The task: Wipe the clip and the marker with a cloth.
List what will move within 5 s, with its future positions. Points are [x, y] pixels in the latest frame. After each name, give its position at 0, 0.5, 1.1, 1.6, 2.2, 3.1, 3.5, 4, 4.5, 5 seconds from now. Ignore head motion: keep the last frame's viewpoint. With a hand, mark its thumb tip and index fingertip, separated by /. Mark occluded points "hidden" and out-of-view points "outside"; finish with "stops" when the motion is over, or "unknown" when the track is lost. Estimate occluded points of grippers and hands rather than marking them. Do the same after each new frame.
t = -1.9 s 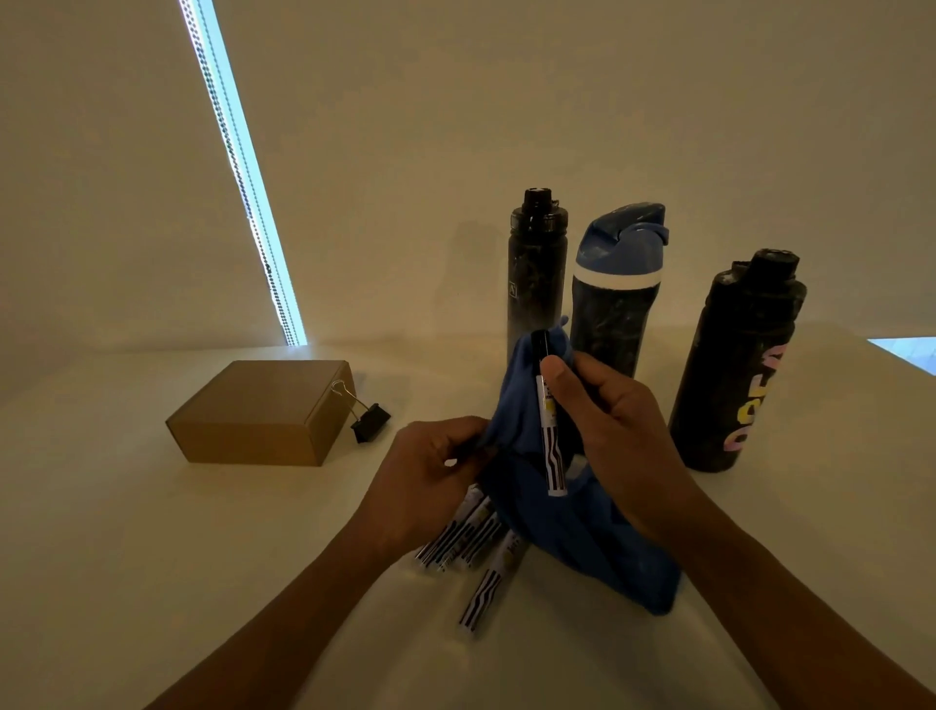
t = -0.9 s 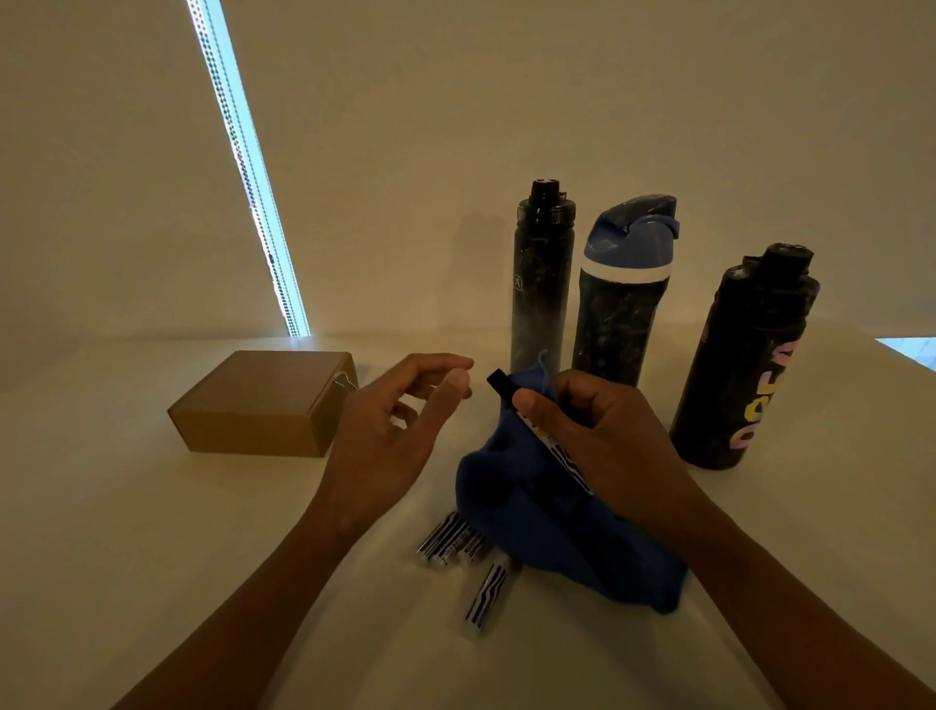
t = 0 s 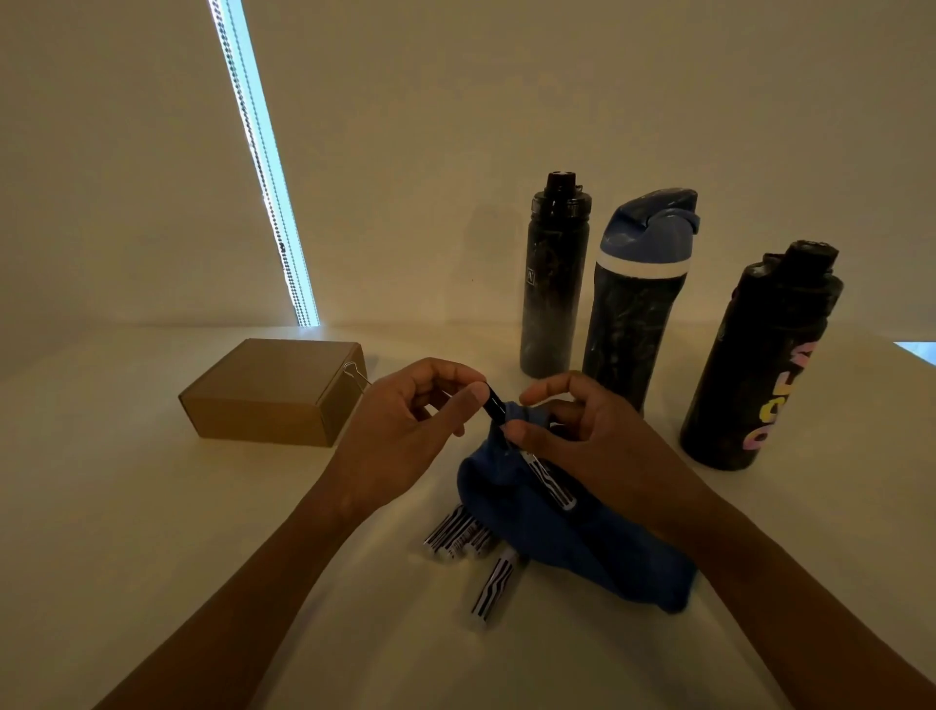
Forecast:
blue cloth: [563, 523] [547, 529] [544, 528] [556, 528] [556, 530] [570, 521] [585, 505] [587, 521] [577, 502] [571, 511]
striped marker with black cap: [528, 451] [516, 423] [490, 419] [481, 396] [470, 399] [394, 418] [398, 410] [398, 410] hidden hidden
striped marker with black cap: [448, 524] [448, 524] [448, 524] [448, 524] [448, 524] [448, 524] [448, 524] [451, 474] [477, 422] [488, 432]
left hand: [476, 386]/[476, 380] [484, 392]/[483, 392] [458, 374]/[443, 413] [426, 372]/[426, 356] [444, 383]/[454, 391] [404, 413]/[390, 405] [473, 480]/[440, 472] [464, 479]/[432, 469] [479, 431]/[470, 423] [487, 440]/[482, 429]
right hand: [513, 427]/[520, 400] [515, 427]/[527, 437] [506, 439]/[507, 422] [493, 491]/[516, 429] [512, 472]/[505, 433] [548, 403]/[548, 393] [584, 369]/[612, 375] [551, 402]/[578, 407] [581, 391]/[554, 386] [538, 408]/[547, 412]

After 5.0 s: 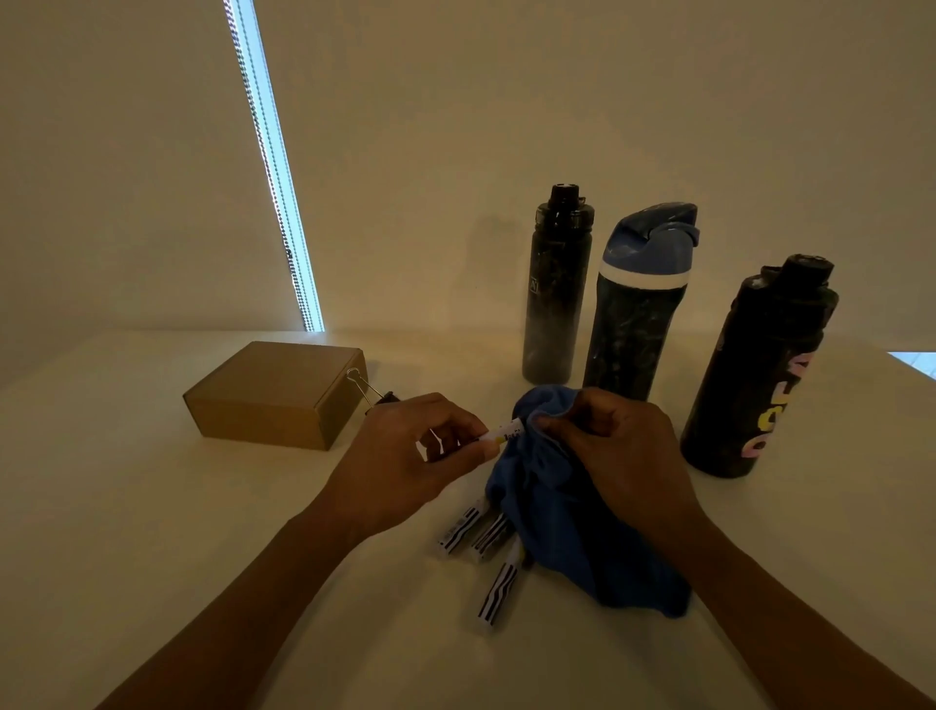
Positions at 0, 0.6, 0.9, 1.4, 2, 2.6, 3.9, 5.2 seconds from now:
blue cloth: [573, 515] [569, 510] [571, 509] [572, 511] [571, 510] [574, 510] [589, 494] [570, 499]
striped marker with black cap: [494, 436] [498, 432] [498, 430] [496, 428] [495, 425] [507, 421] [541, 404] [512, 425]
left hand: [491, 445]/[487, 434] [496, 442]/[490, 426] [496, 444]/[490, 425] [497, 440]/[486, 420] [504, 449]/[489, 413] [491, 429]/[489, 419] [511, 486]/[489, 383] [508, 447]/[494, 440]
right hand: [541, 414]/[550, 418] [567, 388]/[566, 402] [562, 389]/[563, 406] [564, 387]/[563, 401] [563, 386]/[561, 397] [558, 394]/[566, 391] [595, 362]/[589, 350] [563, 386]/[557, 369]

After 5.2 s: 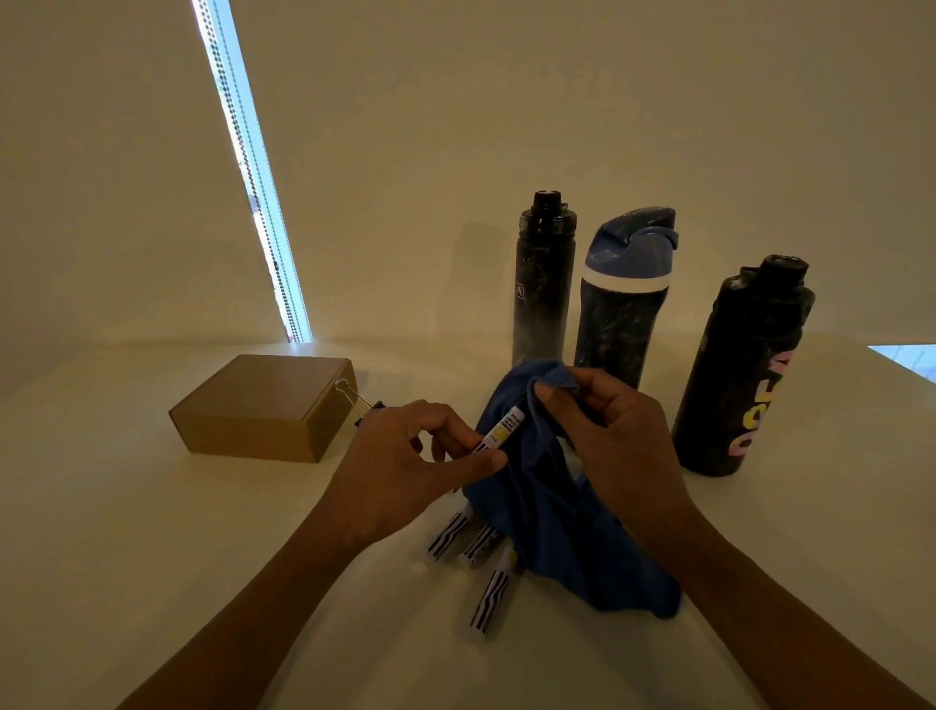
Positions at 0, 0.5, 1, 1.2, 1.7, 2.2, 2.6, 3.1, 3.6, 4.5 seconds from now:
blue cloth: [560, 505] [572, 504] [565, 518] [566, 541] [559, 553] stops
striped marker with black cap: [499, 433] [499, 432] [519, 437] [526, 473] [479, 434] [482, 437] [484, 431] [483, 430] [479, 421] [460, 412]
left hand: [497, 455]/[483, 448] [498, 453]/[481, 449] [501, 452]/[477, 454] [447, 390]/[451, 410] [448, 394]/[441, 412] [457, 400]/[450, 433] [442, 400]/[449, 400] [426, 391]/[435, 379] [417, 385]/[425, 379] [445, 393]/[454, 410]
right hand: [550, 392]/[544, 376] [579, 375]/[564, 370] [538, 395]/[527, 391] [512, 420]/[505, 431] [493, 444]/[489, 451] [491, 452]/[505, 460] [495, 459]/[505, 446] [494, 459]/[502, 445] [490, 454]/[503, 446] [495, 473]/[506, 469]

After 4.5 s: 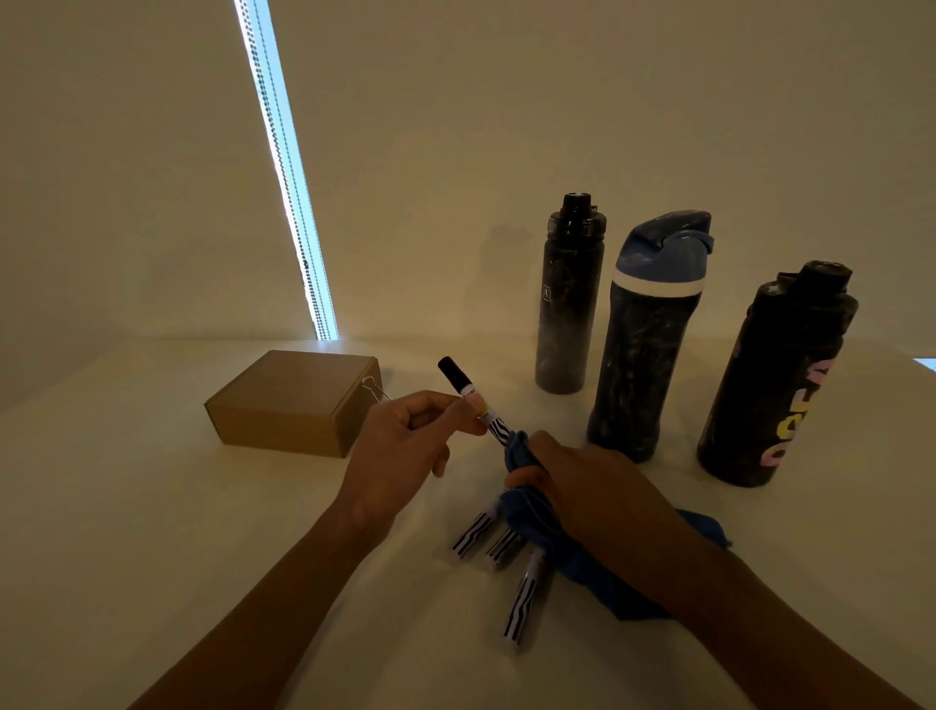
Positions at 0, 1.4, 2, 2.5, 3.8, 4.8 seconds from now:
blue cloth: [578, 559] [605, 524] stops
striped marker with black cap: [484, 523] [484, 523] [471, 432] [501, 428] [506, 430] [511, 436]
left hand: [470, 392]/[478, 409] [463, 444]/[436, 444] [472, 444]/[452, 448] [489, 445]/[477, 431] [498, 448]/[494, 420] [500, 456]/[498, 422]
right hand: [518, 472]/[528, 469] [599, 382]/[601, 392] [604, 381]/[589, 387] [582, 398]/[557, 406] [578, 403]/[562, 395] [573, 404]/[572, 392]

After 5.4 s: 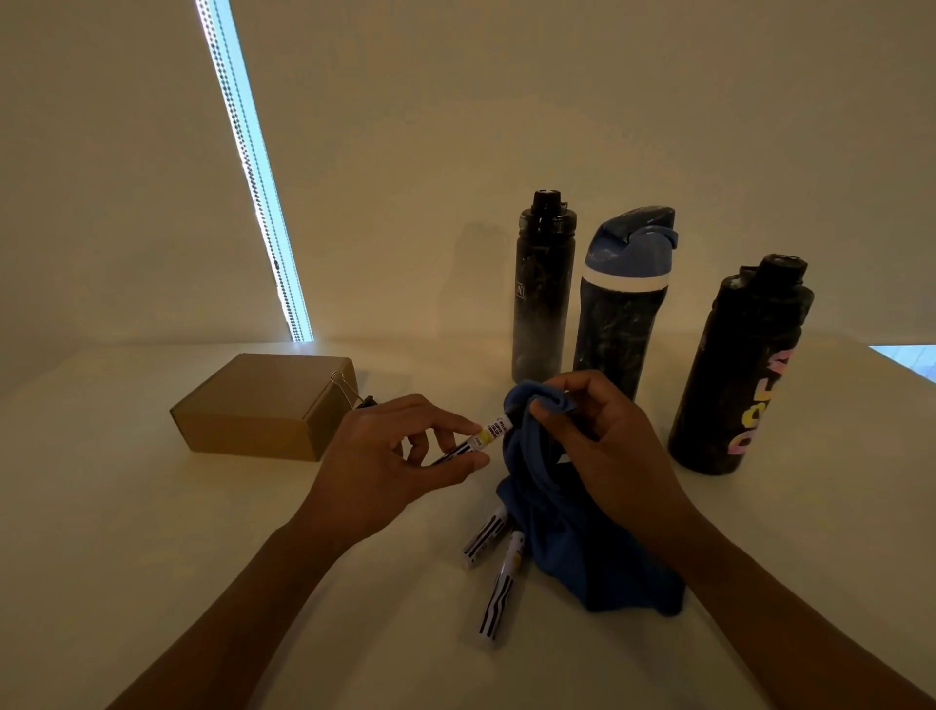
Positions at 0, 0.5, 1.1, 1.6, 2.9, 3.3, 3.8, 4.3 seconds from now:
blue cloth: [575, 515] [574, 513] [574, 511] [574, 512] [574, 507] [574, 506] [582, 487] [569, 492]
striped marker with black cap: [481, 439] [487, 438] [488, 436] [479, 424] [491, 426] [509, 417] [538, 408] [571, 420]
left hand: [478, 459]/[475, 424] [488, 465]/[478, 420] [480, 452]/[476, 445] [474, 442]/[468, 429] [486, 443]/[464, 430] [502, 455]/[487, 419] [510, 462]/[525, 414] [482, 442]/[494, 432]
right hand: [539, 408]/[543, 391] [551, 400]/[547, 395] [546, 401]/[553, 394] [542, 407]/[547, 392] [560, 388]/[558, 375] [558, 387]/[554, 370] [587, 368]/[565, 343] [587, 367]/[562, 346]

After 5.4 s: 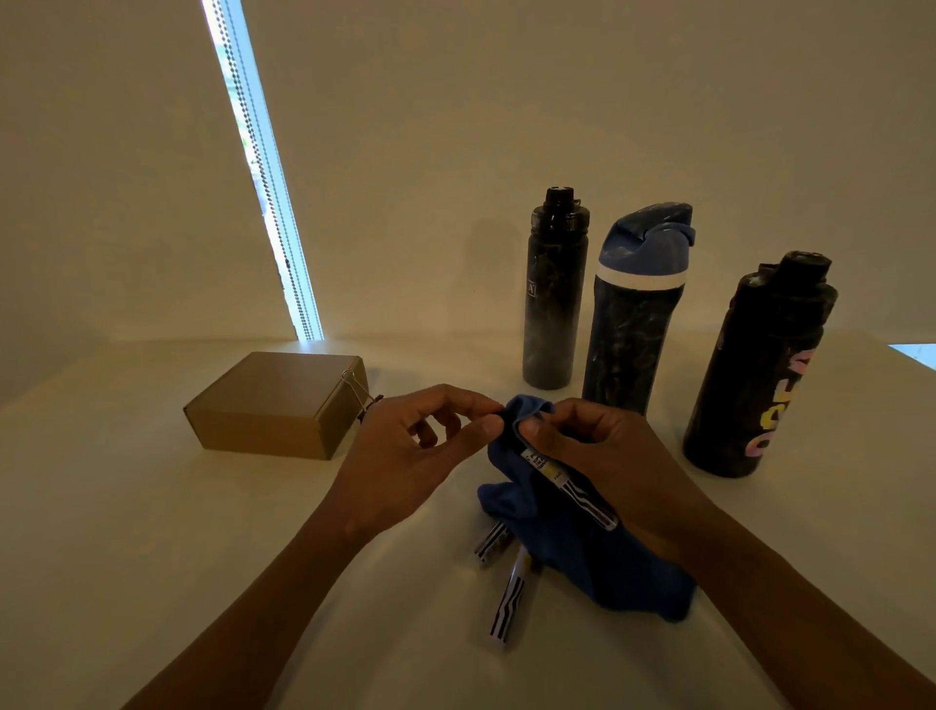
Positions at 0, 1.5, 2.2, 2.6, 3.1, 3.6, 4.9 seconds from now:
blue cloth: [578, 534] [563, 547] [565, 554] [562, 552] [564, 553] [564, 552] [576, 538]
striped marker with black cap: [556, 474] [511, 431] [508, 439] [505, 431] [495, 429] [474, 422] [413, 442]
left hand: [484, 421]/[488, 405] [463, 396]/[466, 395] [455, 400]/[458, 395] [452, 396]/[455, 389] [436, 386]/[440, 379] [426, 376]/[433, 380] [433, 420]/[418, 419]
right hand: [534, 426]/[527, 433] [521, 444]/[525, 445] [516, 448]/[521, 449] [514, 445]/[521, 449] [515, 446]/[519, 453] [494, 468]/[511, 459] [532, 439]/[528, 459]

